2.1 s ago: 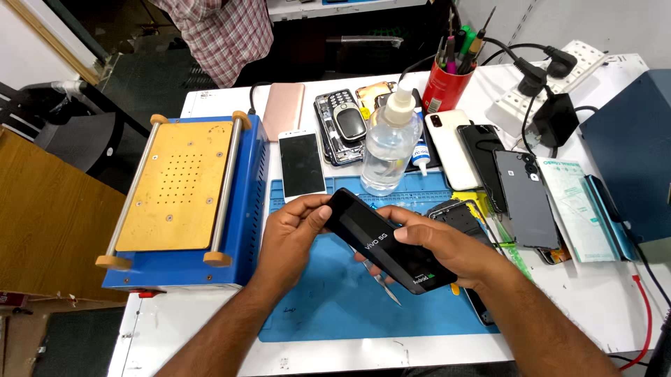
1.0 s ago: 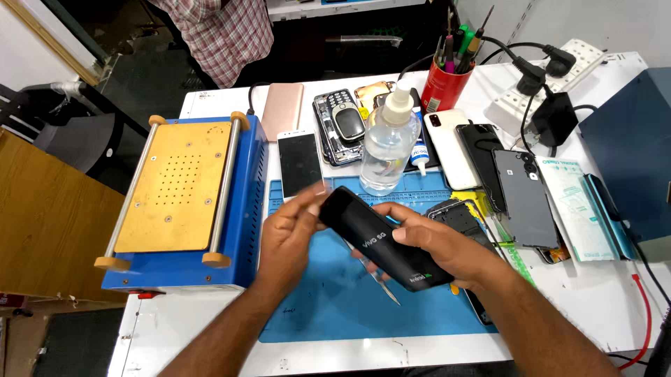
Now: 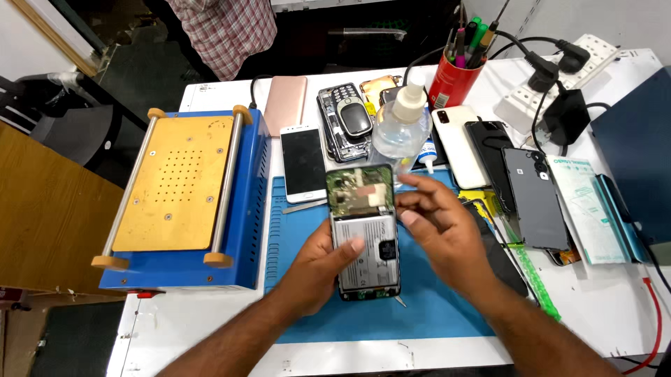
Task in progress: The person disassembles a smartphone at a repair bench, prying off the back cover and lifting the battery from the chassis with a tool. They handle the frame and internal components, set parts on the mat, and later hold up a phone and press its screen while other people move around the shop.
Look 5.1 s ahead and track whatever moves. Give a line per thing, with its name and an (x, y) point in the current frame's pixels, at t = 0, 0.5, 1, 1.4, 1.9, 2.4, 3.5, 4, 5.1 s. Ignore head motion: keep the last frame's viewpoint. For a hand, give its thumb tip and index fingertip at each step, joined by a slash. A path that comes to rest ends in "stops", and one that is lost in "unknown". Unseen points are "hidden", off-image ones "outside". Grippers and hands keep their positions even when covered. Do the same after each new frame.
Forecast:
Vivo smartphone with exposed battery: (364, 232) (375, 245) (374, 246) (367, 248) (352, 229) (349, 228) (348, 224) stops
left hand: (356, 239)/(368, 219) (369, 253)/(380, 236) (368, 254)/(377, 237) (359, 248)/(372, 227) (328, 217)/(371, 214) (323, 213)/(373, 214) (299, 210)/(369, 210) (300, 211)/(371, 211) (311, 227)/(366, 207)
right hand: (406, 218)/(400, 182) (397, 229)/(383, 202) (396, 228)/(385, 204) (400, 225)/(387, 198) (392, 234)/(385, 188) (375, 255)/(384, 183) (370, 253)/(387, 188) (368, 255)/(386, 188) (372, 248)/(376, 237)

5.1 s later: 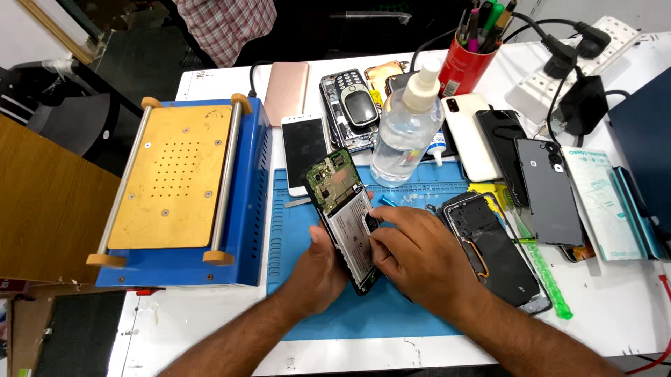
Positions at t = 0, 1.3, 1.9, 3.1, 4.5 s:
Vivo smartphone with exposed battery: (345, 221) (347, 226) (314, 207) (365, 357) (395, 322)
left hand: (311, 227)/(369, 204) (299, 216)/(372, 217) (268, 204)/(345, 189) outside/(369, 338) (219, 232)/(181, 163)
right hand: (376, 248)/(379, 238) (376, 246)/(386, 197) (389, 225)/(388, 189) outside/(399, 354) outside/(424, 320)

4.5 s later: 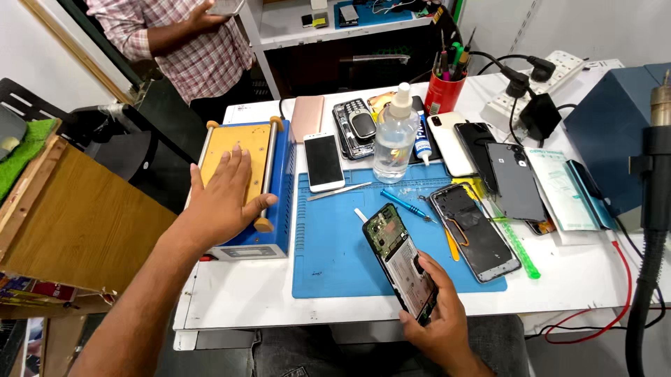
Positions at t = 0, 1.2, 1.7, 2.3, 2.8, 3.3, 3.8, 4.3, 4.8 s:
Vivo smartphone with exposed battery: (401, 263) (395, 264) (335, 262) (314, 254) stops
black smartphone with purple wallpaper: hidden (200, 94) (200, 94) (200, 94) (200, 94) (200, 94) (174, 118) (109, 177) (357, 328)
left hand: (272, 199)/(244, 156) (301, 303)/(308, 292) (341, 349)/(328, 305) (295, 319)/(293, 291) (297, 316)/(294, 285) (211, 182)/(172, 147) (188, 158)/(191, 138) (109, 220)/(151, 189) (322, 338)/(355, 323)
right hand: (404, 313)/(422, 261) (400, 309)/(414, 257) (328, 301)/(350, 258) (304, 314)/(322, 276) (322, 319)/(329, 286) (356, 292)/(353, 271) (358, 297)/(352, 277) (357, 295)/(350, 279) (407, 320)/(361, 296)

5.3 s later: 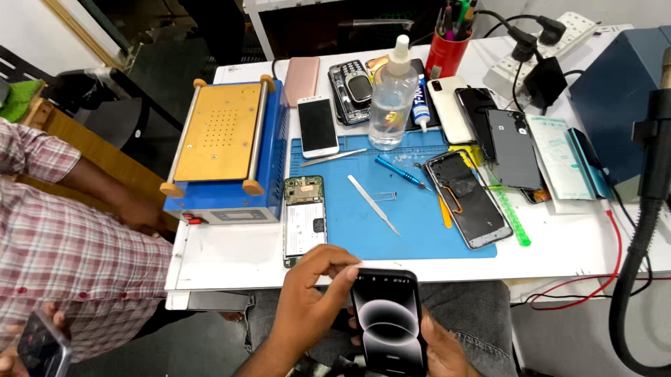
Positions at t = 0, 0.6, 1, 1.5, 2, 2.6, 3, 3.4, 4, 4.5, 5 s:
black smartphone with purple wallpaper: (389, 325) (420, 281) (424, 279) (431, 290) (439, 328) (478, 336) hidden hidden hidden hidden hidden
left hand: (350, 274)/(350, 265) (416, 343)/(363, 260) (404, 329)/(358, 257) (324, 259)/(307, 226) (316, 259)/(312, 235) (317, 260)/(320, 241) (320, 260)/(326, 244) (323, 257)/(329, 241) (324, 257)/(330, 243) (326, 262)/(331, 247) (327, 254)/(329, 238)
right hand: (428, 305)/(375, 292) (459, 278)/(406, 267) (460, 274)/(402, 261) (462, 287)/(411, 270) (460, 327)/(412, 307) (487, 358)/(459, 326) (474, 247)/(489, 228) (472, 236)/(484, 217) (483, 247)/(494, 229) (511, 275)/(508, 277) (412, 251)/(411, 242)

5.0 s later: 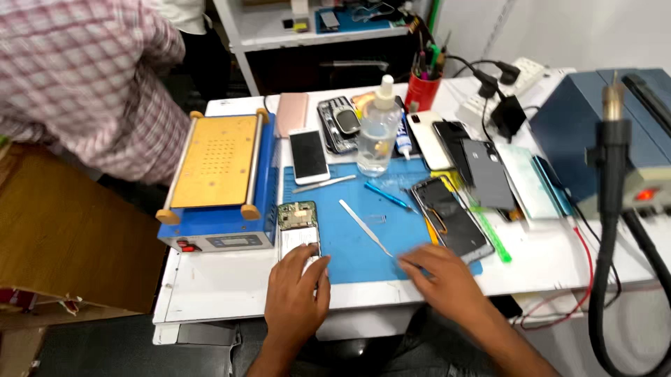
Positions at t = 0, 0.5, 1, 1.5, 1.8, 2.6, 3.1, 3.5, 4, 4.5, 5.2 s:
small SIM card tray: (375, 219) (375, 219) (375, 219) (375, 219) (373, 211) (329, 172) (324, 152) (314, 145) stops
silver scalpel: (365, 227) (365, 227) (365, 227) (365, 227) (365, 227) (365, 227) (365, 227) (365, 227) (365, 227) (359, 231) (396, 239)
blue precision screwdriver: (390, 197) (390, 197) (390, 197) (390, 197) (390, 197) (383, 183) (331, 200) stops
left hand: (323, 274)/(325, 258) (322, 267)/(325, 253) (349, 251)/(353, 236) (367, 210)/(366, 208) (369, 208)/(367, 207) (337, 168)/(334, 168) (323, 156)/(326, 166) (312, 149)/(318, 156) stops
right hand: (405, 268)/(403, 260) (372, 235)/(379, 234) (381, 228)/(377, 229) (386, 222)/(383, 211) (384, 210)/(385, 205) (390, 199)/(396, 196) (368, 219)/(368, 216) (395, 214)/(384, 206) (423, 175)/(416, 171) (374, 245)/(377, 242) (404, 253)/(394, 245)

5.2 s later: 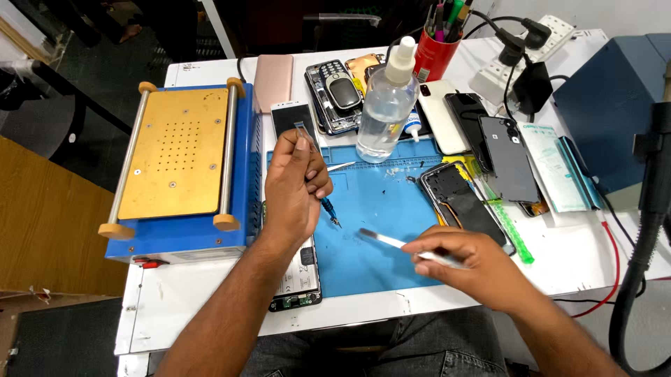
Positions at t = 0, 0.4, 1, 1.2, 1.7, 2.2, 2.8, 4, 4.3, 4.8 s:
small SIM card tray: (300, 128) (301, 129) (304, 130) (304, 130) (303, 131) (306, 132) hidden (317, 134) stops
silver scalpel: (409, 248) (404, 233) (399, 233) (395, 225) (408, 218) (405, 208) (397, 245) stops
left hand: (299, 138)/(307, 148) (300, 140)/(310, 149) (304, 140)/(311, 150) (302, 141)/(312, 151) (302, 141)/(311, 150) (305, 141)/(313, 152) (311, 146)/(314, 155) (318, 144)/(322, 151) stops
right hand: (418, 266)/(405, 252) (395, 248)/(392, 237) (435, 259)/(404, 224) (434, 256)/(402, 218) (435, 240)/(417, 213) (436, 227)/(415, 207) (404, 302)/(395, 285) (478, 245)/(481, 244) (488, 243)/(487, 242) (501, 246)/(493, 241)

